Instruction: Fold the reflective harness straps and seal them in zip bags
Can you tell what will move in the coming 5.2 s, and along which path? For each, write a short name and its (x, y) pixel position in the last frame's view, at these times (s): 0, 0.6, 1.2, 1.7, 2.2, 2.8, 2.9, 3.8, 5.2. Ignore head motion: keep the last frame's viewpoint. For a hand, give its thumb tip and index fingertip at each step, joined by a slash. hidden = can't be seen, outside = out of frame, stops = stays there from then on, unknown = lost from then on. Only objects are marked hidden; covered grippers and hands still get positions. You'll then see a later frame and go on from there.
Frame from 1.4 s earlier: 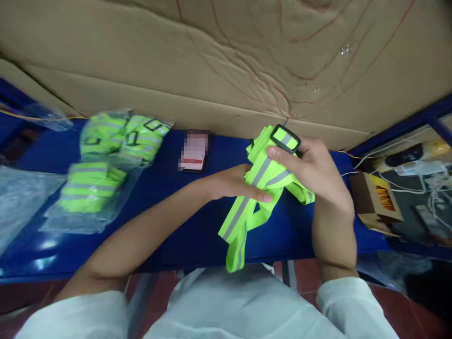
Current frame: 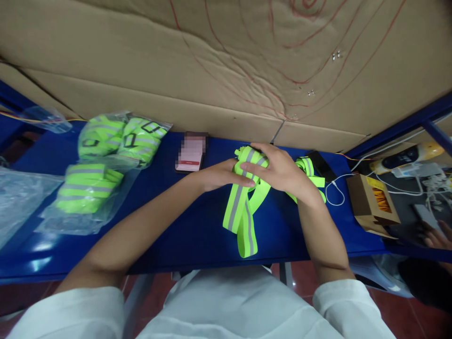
neon reflective harness: (249, 184) (247, 184) (249, 178) (246, 172) (242, 175) (254, 166) (252, 165) (249, 157) (253, 154)
left hand: (256, 188)/(258, 178) (257, 189)/(258, 175) (260, 185)/(265, 168) (263, 190)/(266, 175) (253, 193)/(259, 176) (257, 187)/(262, 176) (255, 186)/(261, 173) (256, 178)/(259, 154) (246, 175)/(242, 169)
right hand: (240, 166)/(246, 146) (236, 174)/(243, 142) (241, 155)/(249, 129) (237, 161)/(245, 132) (237, 162)/(239, 146) (264, 138)/(246, 148) (264, 136)/(245, 145) (270, 129)/(268, 131) (266, 142)/(262, 135)

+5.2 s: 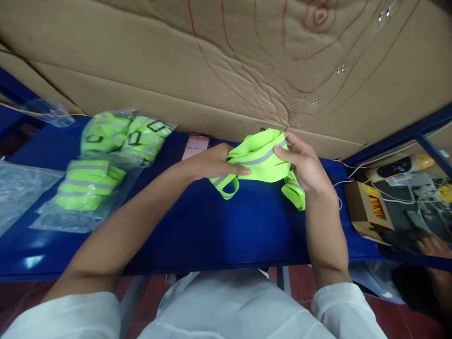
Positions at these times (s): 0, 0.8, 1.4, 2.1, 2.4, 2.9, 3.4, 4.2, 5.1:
neon reflective harness: (260, 157) (250, 153) (253, 160) (267, 145) (259, 146) (265, 140) (265, 141) (218, 177) (221, 191)
left hand: (251, 177)/(247, 171) (259, 172)/(253, 166) (255, 181)/(251, 179) (256, 167)/(249, 166) (253, 160)/(244, 146) (258, 161)/(257, 136) (268, 157)/(265, 147) (225, 175)/(228, 171) (227, 192)/(230, 182)
right hand: (275, 147)/(269, 139) (246, 173)/(252, 128) (259, 153)/(255, 134) (285, 141)/(275, 125) (253, 161)/(263, 125) (252, 157)/(271, 119) (284, 144)/(267, 120) (226, 189)/(234, 190) (242, 182)/(241, 171)

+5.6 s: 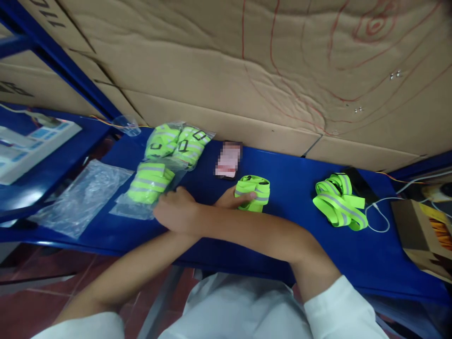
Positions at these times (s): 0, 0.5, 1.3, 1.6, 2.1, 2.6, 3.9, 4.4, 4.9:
neon reflective harness: (253, 192) (248, 190) (247, 194) (247, 193) (251, 199) (259, 209) (261, 218) (259, 215) (256, 203)
clear zip bag: (132, 209) (127, 205) (260, 157) (286, 178) (282, 191) (277, 169) (282, 189) (270, 172) (273, 172)
bagged folded reflective harness: (150, 183) (138, 179) (143, 187) stops
left hand: (259, 195)/(258, 187) (250, 187)/(256, 188) (252, 185)/(255, 186) (252, 187)/(255, 188) (256, 196)/(259, 193) (262, 210)/(267, 201) (267, 227)/(268, 211) (266, 218)/(260, 198) (260, 208)/(257, 184)
right hand: (151, 212)/(153, 218) (144, 202)/(148, 204) (274, 174)/(270, 164) (285, 196)/(282, 191) (295, 189)/(299, 185) (287, 198)/(289, 196) (276, 207)/(272, 210) (277, 215)/(272, 212) (280, 211)/(277, 209)

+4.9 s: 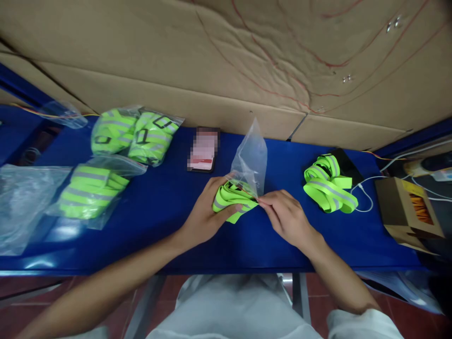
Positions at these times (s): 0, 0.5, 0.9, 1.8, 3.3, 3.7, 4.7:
clear zip bag: (250, 162) (256, 167) (246, 155) (247, 159) (280, 176) (272, 176) (269, 170)
left hand: (240, 204)/(235, 177) (240, 204)/(235, 181) (238, 202)/(231, 179) (236, 193)/(230, 173) (240, 206)/(252, 185) (235, 201)/(245, 197) (236, 198)/(238, 184)
right hand: (262, 205)/(258, 203) (248, 213)/(248, 218) (263, 203)/(265, 200) (260, 198)/(257, 198) (248, 211)/(247, 212) (244, 212)/(250, 197) (245, 211)/(240, 204)

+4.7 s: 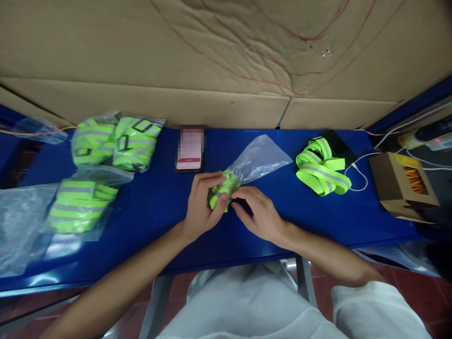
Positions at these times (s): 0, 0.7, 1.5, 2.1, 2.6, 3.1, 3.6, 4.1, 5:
neon reflective harness: (224, 190) (236, 184) (252, 170) (244, 171) (241, 171) (244, 173) (246, 170) (243, 165) (253, 162)
clear zip bag: (256, 161) (254, 160) (260, 148) (238, 149) (243, 151) (246, 154) (248, 157) (242, 156) (255, 162)
left hand: (226, 194)/(225, 180) (223, 168)/(228, 173) (245, 192)/(240, 162) (241, 186)/(234, 180) (240, 186)/(237, 165) (239, 188)/(241, 178) (238, 188)/(242, 182) (242, 189)/(241, 186) (256, 204)/(244, 189)
right hand: (236, 206)/(229, 200) (223, 213)/(233, 177) (253, 181)/(258, 162) (248, 189)/(252, 167) (252, 188)/(250, 169) (250, 187)/(255, 185) (249, 189)/(256, 187) (247, 189)/(253, 182) (260, 163)/(261, 168)

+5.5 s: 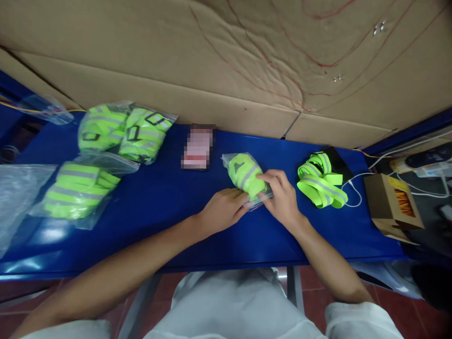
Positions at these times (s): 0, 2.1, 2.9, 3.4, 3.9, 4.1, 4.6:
neon reflective harness: (246, 175) (240, 189) (240, 189) (240, 200) (234, 210) (233, 212) (233, 218)
clear zip bag: (247, 178) (243, 188) (242, 188) (241, 200) (234, 210) (233, 212) (233, 218)
right hand: (260, 189)/(256, 176) (258, 180)/(261, 189) (258, 180)/(259, 188) (267, 179)/(251, 183) (253, 208)/(260, 206) (258, 194)/(264, 202) (255, 224)/(250, 202)

